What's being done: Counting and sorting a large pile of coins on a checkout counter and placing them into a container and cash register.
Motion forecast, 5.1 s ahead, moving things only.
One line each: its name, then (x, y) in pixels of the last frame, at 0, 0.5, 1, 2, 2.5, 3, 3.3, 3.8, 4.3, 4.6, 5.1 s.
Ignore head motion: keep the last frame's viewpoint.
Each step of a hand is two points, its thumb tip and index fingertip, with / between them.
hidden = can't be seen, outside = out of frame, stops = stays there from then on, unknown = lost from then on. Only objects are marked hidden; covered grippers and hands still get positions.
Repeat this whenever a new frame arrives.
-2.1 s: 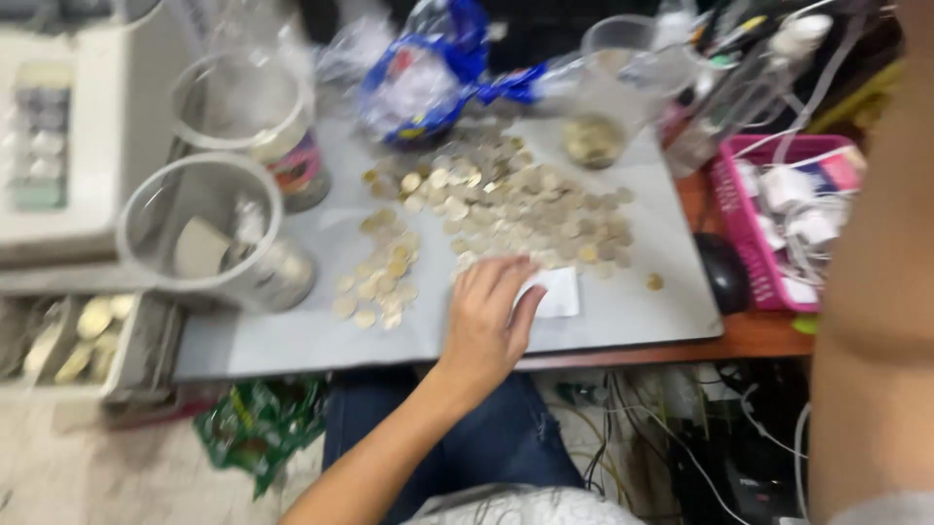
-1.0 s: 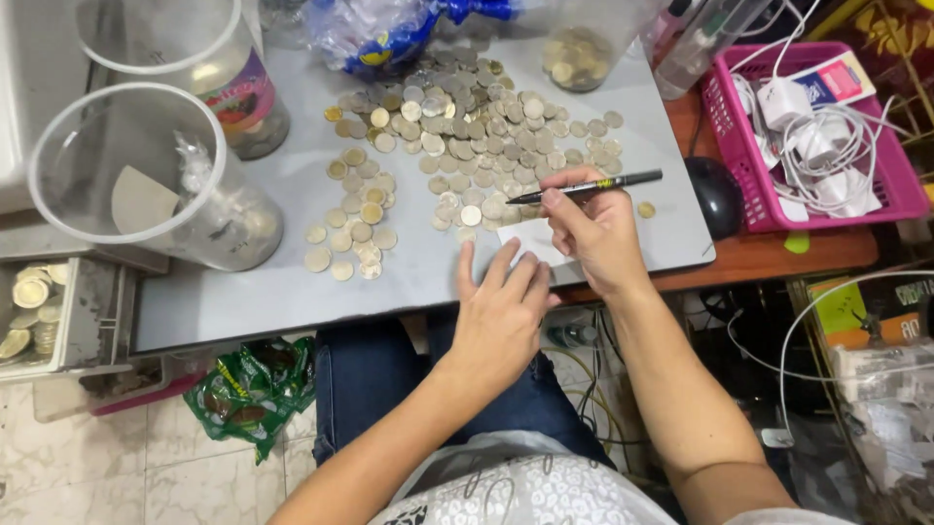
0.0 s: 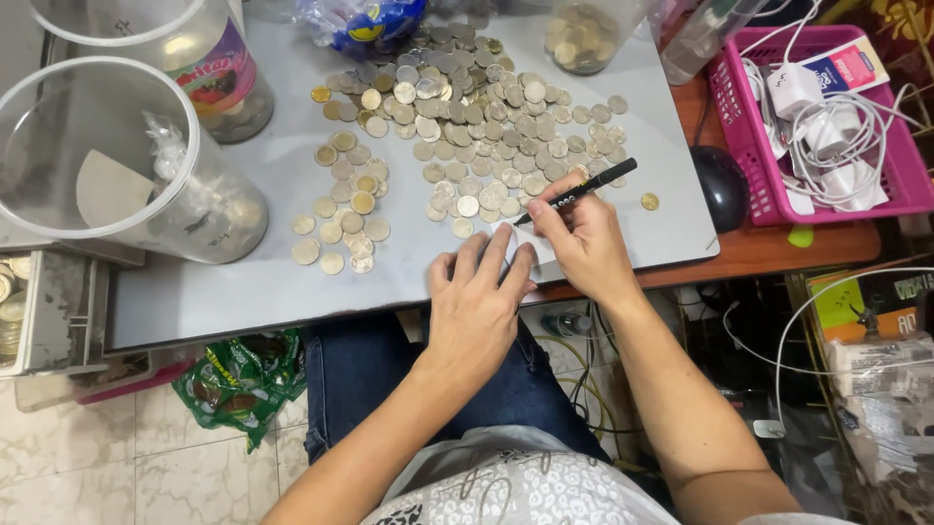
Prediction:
black marker pen: (578, 190) (584, 190) (584, 223) (730, 275) (725, 136) (773, 126) (873, 153) (763, 210) (658, 126) (643, 125) (643, 125)
white paper slip: (525, 242) (527, 240) (533, 236) (638, 281) (662, 142) (657, 156) stops
small torn paper label: hidden hidden hidden (573, 133) (573, 77) (573, 37) stops
black marker cap: hidden hidden hidden (549, 123) outside outside (667, 97) (659, 179) (651, 83) (644, 90) (644, 90)
pile of loose coins: (474, 124) (474, 124) (474, 124) (474, 124) (474, 124) (474, 124) (474, 124) (474, 124) (474, 124) (474, 122) (419, 156)
left hand: (534, 281)/(528, 248) (534, 280)/(527, 247) (535, 280)/(528, 248) (582, 107)/(576, 126) outside outside (661, 84)/(731, 78) (641, 187)/(703, 141) (533, 243)/(528, 195) (458, 230)/(378, 175) (406, 208)/(348, 154)
right hand: (533, 202)/(537, 204) (542, 200)/(545, 203) (543, 222)/(561, 200) (650, 265)/(695, 269) (689, 130)/(711, 119) (750, 104)/(740, 82) (827, 125)/(805, 123) (673, 184)/(688, 175) (675, 141)/(647, 110) (525, 190)/(539, 124) (434, 158)/(408, 89)

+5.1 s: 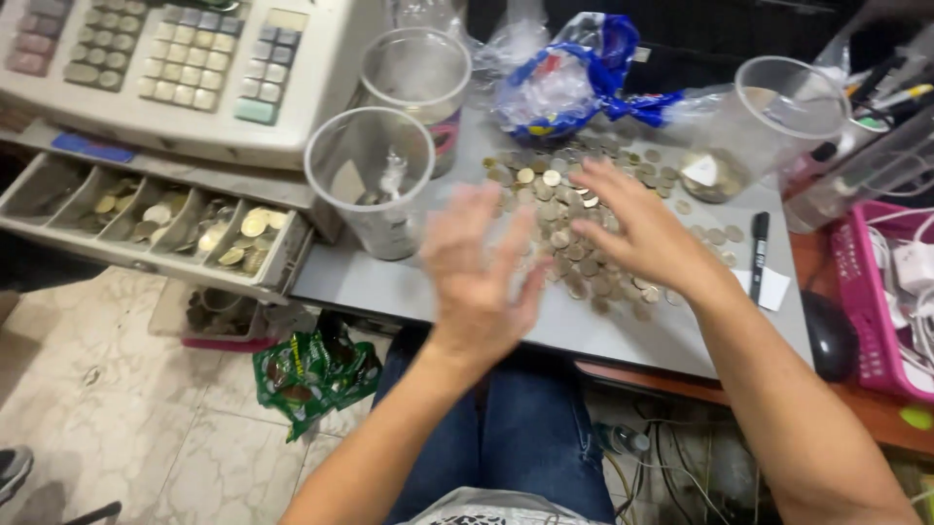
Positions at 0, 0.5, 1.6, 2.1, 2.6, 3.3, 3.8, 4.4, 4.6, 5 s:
plain clear plastic cup: (374, 178) (376, 229) (377, 226) (381, 228) (319, 150) (275, 171) (275, 171) (275, 171) (275, 171) (340, 165)
clear plastic bag of coins: (388, 204) (388, 204) (388, 234) (384, 205) (385, 95) (363, 99) (356, 72) (345, 27) (372, 12) (400, 63)
plastic cup with colorful label: (419, 90) (440, 113) (420, 108) stops
pile of loose coins: (576, 219) (471, 221) stops
left hand: (546, 255)/(525, 204) (382, 279)/(390, 284) (399, 283)/(411, 284) (370, 281)/(399, 281) (409, 214)/(369, 188) (330, 119)/(345, 93) (321, 96)/(329, 49) (360, 119)/(323, 58) (359, 125)/(342, 72) (406, 226)/(338, 175)
right hand: (571, 228)/(567, 174) (453, 157)/(463, 155) (418, 215)/(427, 232) (399, 106)/(386, 124) outside outside outside outside outside outside

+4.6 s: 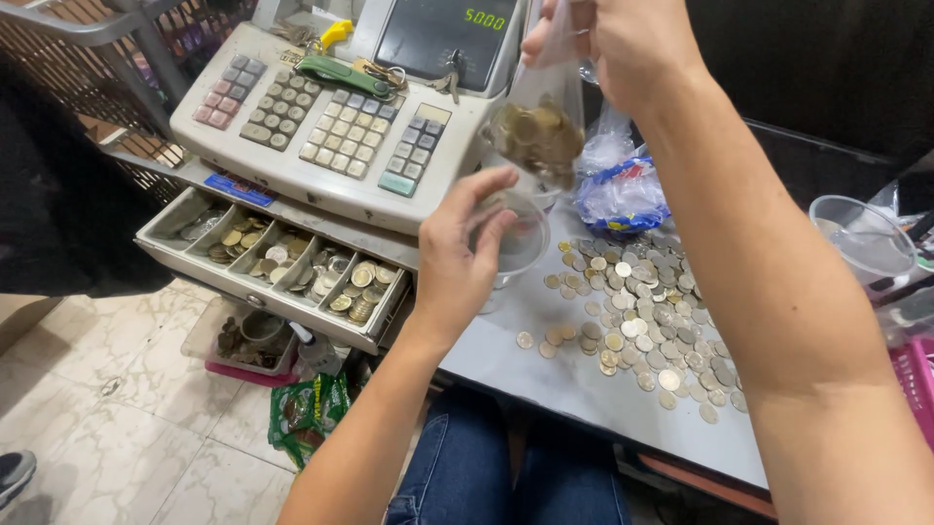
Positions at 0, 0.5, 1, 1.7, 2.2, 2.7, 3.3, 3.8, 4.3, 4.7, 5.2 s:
plain clear plastic cup: (506, 242) (502, 246) (571, 300) (615, 473) stops
clear plastic bag of coins: (537, 128) (520, 158) (527, 172) (537, 191) stops
left hand: (510, 212)/(511, 171) (511, 297)/(459, 244) (536, 371)/(497, 317) outside/(564, 396) (594, 521)/(576, 397) (596, 519)/(579, 397) (594, 519)/(575, 400) stops
right hand: outside (532, 73)/(529, 91) (565, 278)/(553, 258) (630, 476)/(645, 412) (642, 505)/(635, 421) (643, 457)/(655, 381) (669, 484)/(666, 399) (684, 458)/(702, 393) (691, 501)/(683, 419) (717, 480)/(715, 407) (723, 454)/(748, 411)

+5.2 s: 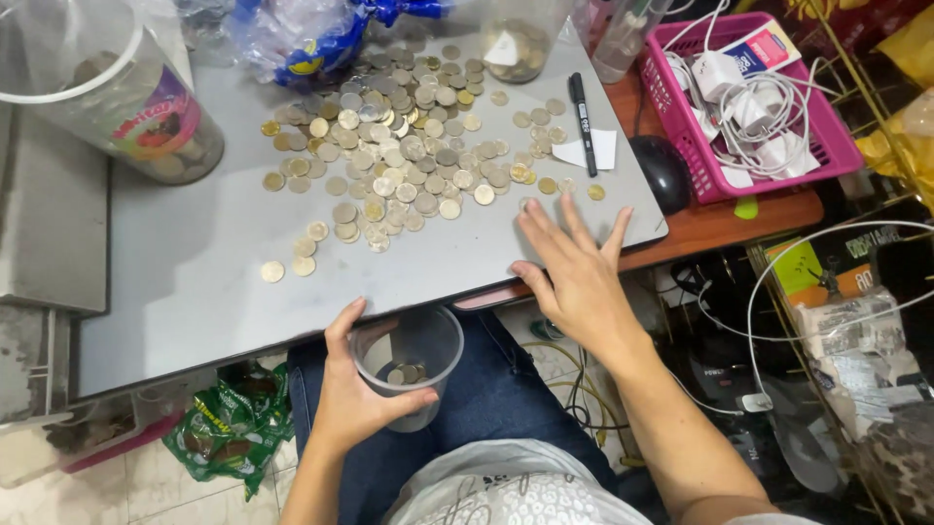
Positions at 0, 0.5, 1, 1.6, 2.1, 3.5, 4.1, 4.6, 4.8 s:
right hand: (514, 269)/(519, 214) (521, 249)/(546, 187) (451, 288)/(466, 204) (450, 355)/(433, 276) (454, 349)/(432, 292) (461, 321)/(452, 248) (453, 249)/(474, 171) (441, 270)/(454, 183) (444, 327)/(447, 261)

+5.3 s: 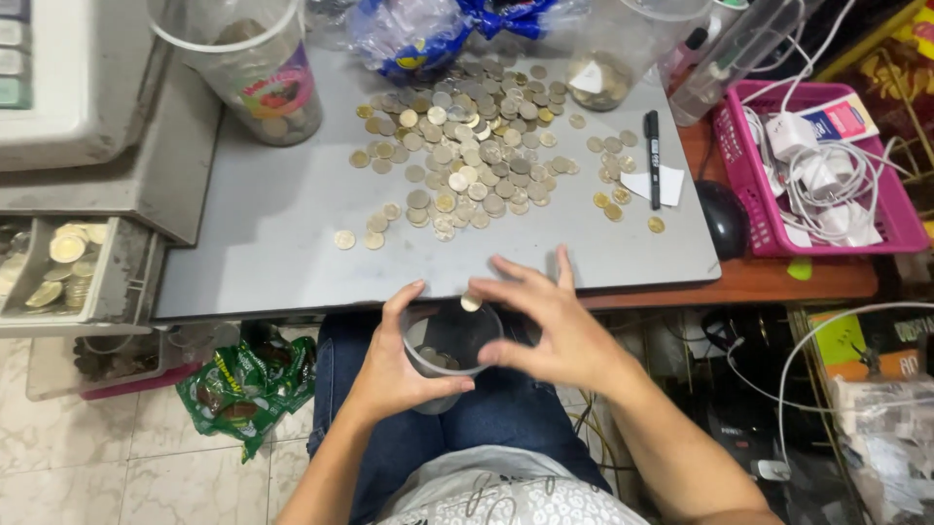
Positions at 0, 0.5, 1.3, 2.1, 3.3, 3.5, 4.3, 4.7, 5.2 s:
plain clear plastic cup: (451, 346) (451, 345) (449, 345) (448, 346) (447, 350) (438, 349) (427, 343) stops
left hand: (472, 389)/(420, 281) (473, 389)/(421, 281) (470, 388)/(420, 281) (470, 390)/(421, 282) (468, 392)/(421, 281) (458, 393)/(405, 279) (450, 385)/(397, 275) stops
right hand: (477, 346)/(480, 268) (491, 344)/(493, 275) (474, 355)/(471, 276) (485, 287)/(482, 253) (471, 320)/(484, 252) (455, 335)/(462, 250) (415, 331)/(422, 245) (448, 303)/(459, 230) (430, 354)/(426, 282)

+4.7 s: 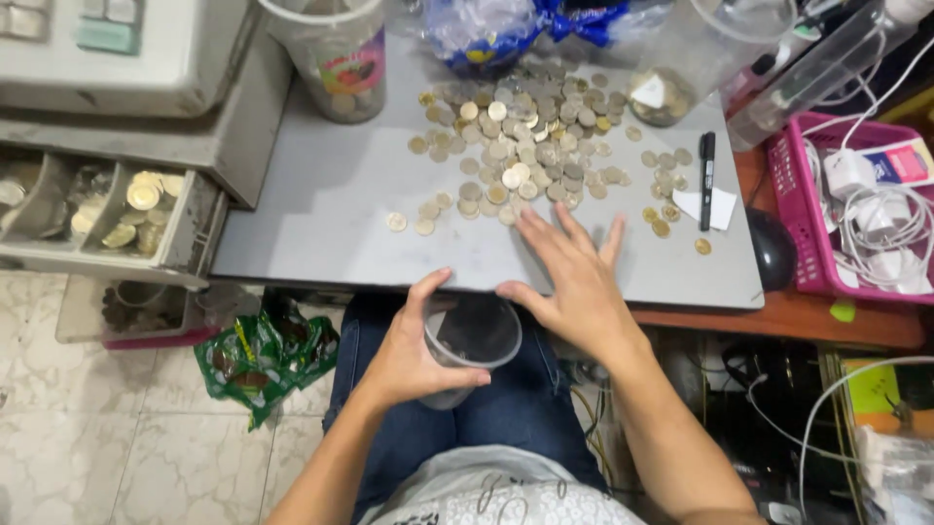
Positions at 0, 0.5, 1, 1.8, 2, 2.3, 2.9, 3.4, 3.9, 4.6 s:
right hand: (496, 298)/(515, 229) (476, 346)/(479, 275) (505, 311)/(518, 252) (476, 332)/(480, 256) (464, 317)/(480, 240) (487, 277)/(513, 210) (484, 331)/(485, 256) (523, 256)/(516, 237) (506, 281)/(508, 276) (457, 281)/(477, 193)

